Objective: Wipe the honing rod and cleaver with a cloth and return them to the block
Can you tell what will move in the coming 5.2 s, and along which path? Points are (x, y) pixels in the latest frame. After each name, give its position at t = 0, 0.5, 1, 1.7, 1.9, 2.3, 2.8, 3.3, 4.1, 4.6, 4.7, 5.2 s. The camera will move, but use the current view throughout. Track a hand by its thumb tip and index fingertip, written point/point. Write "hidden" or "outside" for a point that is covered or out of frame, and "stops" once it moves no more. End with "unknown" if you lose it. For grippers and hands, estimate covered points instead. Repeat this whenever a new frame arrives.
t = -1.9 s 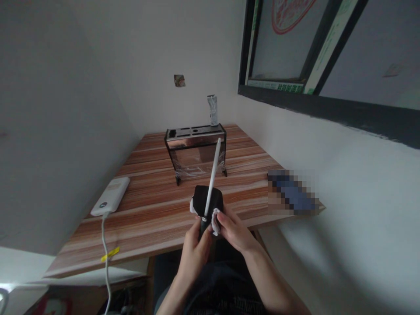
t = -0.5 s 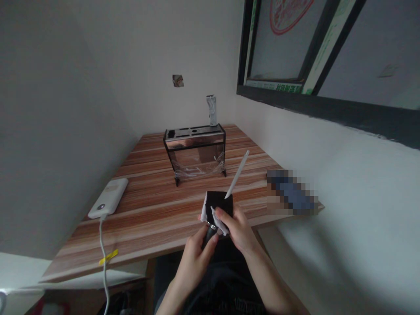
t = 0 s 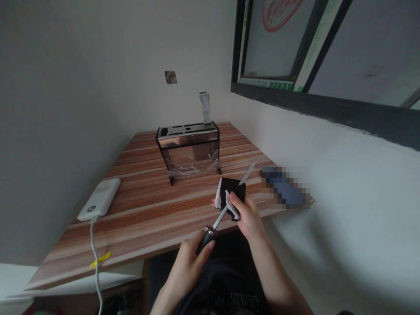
honing rod with black handle: (225, 210) (225, 226) (223, 209) (216, 195) (215, 196) (215, 196) (221, 205) (227, 219) (227, 225) (221, 211) (219, 206) (212, 196)
black and white cloth: (230, 196) (249, 186) (227, 195) (207, 208) (206, 209) (206, 210) (218, 203) (242, 187) (248, 184) (224, 196) (217, 199) (205, 208)
left hand: (214, 241)/(215, 244) (211, 257)/(207, 268) (213, 241)/(213, 244) (211, 228)/(211, 235) (212, 229)/(210, 236) (213, 229)/(211, 238) (214, 236)/(213, 243) (216, 250)/(213, 260) (218, 256)/(216, 263) (215, 240)/(213, 247) (213, 234)/(213, 242) (211, 228)/(211, 230)
right hand: (229, 193)/(221, 194) (253, 180)/(244, 178) (227, 187)/(218, 188) (201, 212)/(193, 206) (200, 213)/(194, 207) (201, 211)/(195, 208) (215, 198)/(207, 200) (241, 182)/(235, 180) (254, 178)/(244, 177) (224, 193)/(218, 192) (215, 199)/(210, 196) (199, 214)/(198, 206)

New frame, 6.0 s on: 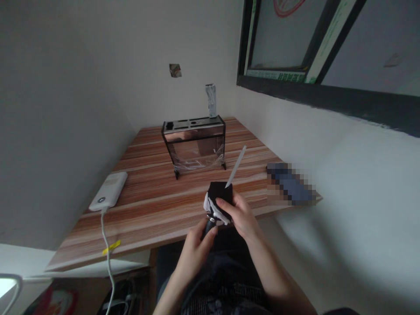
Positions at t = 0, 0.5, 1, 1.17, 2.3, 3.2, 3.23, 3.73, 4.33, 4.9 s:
honing rod with black handle: (222, 196) (227, 210) (227, 219) (228, 219) (229, 188) (226, 189) (226, 189) (229, 201) (226, 215) (227, 215)
black and white cloth: (219, 199) (236, 190) (252, 184) (253, 182) (225, 193) (221, 199) (221, 199) (233, 191) (252, 182) (255, 180)
left hand: (217, 228)/(218, 230) (217, 238)/(216, 244) (214, 251)/(213, 249) (213, 250)/(213, 248) (222, 222)/(220, 228) (222, 221)/(223, 225) (222, 221)/(222, 226) (219, 231)/(219, 236) (212, 243)/(211, 248) (213, 244)/(212, 251)
right hand: (216, 200)/(214, 194) (235, 187)/(232, 186) (255, 178)/(249, 177) (257, 177)/(249, 177) (222, 193)/(219, 191) (215, 203)/(214, 195) (216, 202)/(215, 195) (230, 190)/(227, 189) (252, 179)/(246, 178) (260, 173)/(251, 174)

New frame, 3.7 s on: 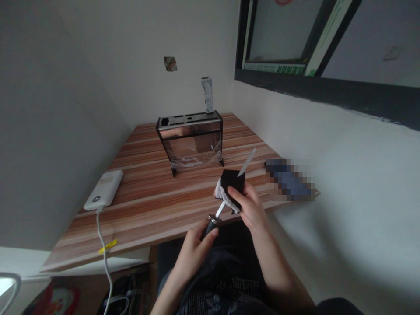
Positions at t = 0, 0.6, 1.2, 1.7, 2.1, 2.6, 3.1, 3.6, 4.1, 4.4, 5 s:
honing rod with black handle: (227, 199) (224, 213) (225, 213) (220, 196) (214, 183) (214, 185) (222, 196) (225, 213) (224, 218) (228, 212) (219, 189)
black and white cloth: (230, 188) (250, 178) (252, 177) (227, 189) (207, 198) (208, 199) (221, 191) (245, 180) (250, 178) (252, 177) (216, 196)
left hand: (217, 228)/(217, 233) (210, 240)/(209, 245) (211, 242)/(209, 248) (214, 227)/(213, 233) (211, 217)/(211, 221) (212, 218)/(211, 222) (214, 225)/(213, 232) (215, 241)/(215, 247) (214, 247)/(212, 252) (215, 241)/(215, 246) (215, 219)/(214, 225)
right hand: (227, 187)/(224, 186) (249, 175)/(244, 175) (258, 170)/(248, 171) unknown

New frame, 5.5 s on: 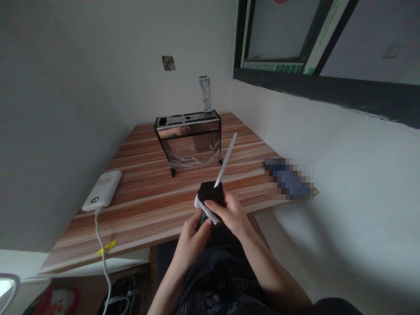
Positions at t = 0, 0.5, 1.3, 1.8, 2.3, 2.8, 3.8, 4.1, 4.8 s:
honing rod with black handle: (215, 186) (215, 189) (221, 211) (222, 217) (220, 206) (214, 187) (218, 202) (219, 212) (219, 216)
black and white cloth: (210, 199) (211, 198) (239, 181) (246, 178) (230, 185) (208, 199) (225, 189) (241, 181) (245, 177)
left hand: (214, 217)/(213, 222) (212, 220)/(212, 225) (213, 240)/(211, 248) (214, 245)/(213, 251) (216, 232)/(215, 237) (212, 218)/(211, 225) (211, 231)/(209, 238) (210, 239)/(209, 246) (209, 241)/(209, 247)
right hand: (204, 202)/(202, 196) (207, 198)/(204, 195) (238, 175)/(234, 177) (248, 171)/(242, 172) (230, 179)/(225, 181) (202, 204)/(200, 198) (221, 186)/(219, 188) (241, 176)/(235, 178) (248, 171)/(238, 172)

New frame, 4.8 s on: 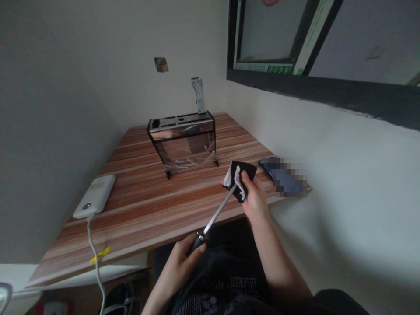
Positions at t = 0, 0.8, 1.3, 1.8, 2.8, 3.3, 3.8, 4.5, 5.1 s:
honing rod with black handle: (215, 217) (207, 191) (208, 198) (217, 213) (221, 211) (214, 188) (218, 187) (215, 186) (218, 192)
black and white cloth: (240, 178) (202, 204) (206, 202) (231, 186) (240, 178) (208, 200) (213, 195) (209, 198) (214, 199)
left hand: (206, 243)/(206, 249) (206, 222)/(207, 224) (207, 227)/(208, 233) (209, 240)/(209, 245) (213, 236)/(213, 240) (211, 219)/(211, 223) (206, 217)/(207, 212) (208, 220)/(210, 227) (210, 223)/(207, 237)
right hand: (242, 171)/(233, 173) (195, 209)/(192, 203) (203, 203)/(199, 201) (229, 182)/(227, 183) (243, 172)/(235, 173) (204, 201)/(201, 197) (208, 194)/(205, 194) (205, 203)/(202, 197) (208, 200)/(207, 197)

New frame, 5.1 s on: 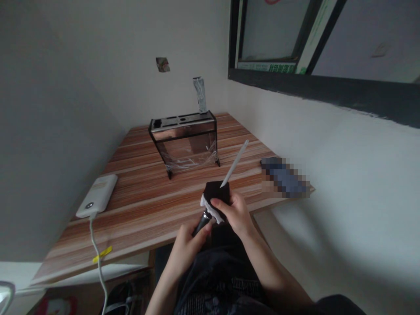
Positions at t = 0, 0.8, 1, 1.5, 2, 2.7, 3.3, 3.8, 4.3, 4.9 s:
honing rod with black handle: (219, 192) (224, 212) (221, 212) (214, 196) (212, 193) (219, 202) (220, 218) (221, 215) (218, 190) (215, 190)
black and white cloth: (216, 199) (254, 175) (249, 177) (213, 198) (207, 205) (225, 193) (249, 178) (247, 179) (216, 195) (211, 202)
left hand: (211, 223)/(208, 237) (212, 237)/(204, 250) (208, 237)/(201, 252) (206, 226)/(201, 241) (206, 223)/(203, 234) (210, 229)/(205, 244) (209, 243)/(202, 258) (213, 241)/(205, 256) (212, 220)/(209, 234) (211, 219)/(209, 232)
right hand: (209, 200)/(208, 197) (257, 169)/(249, 168) (252, 170)/(243, 171) (205, 201)/(204, 199) (199, 210)/(199, 201) (221, 190)/(218, 189) (250, 170)/(246, 172) (249, 171)/(241, 174) (210, 196)/(208, 193) (203, 205)/(202, 198)

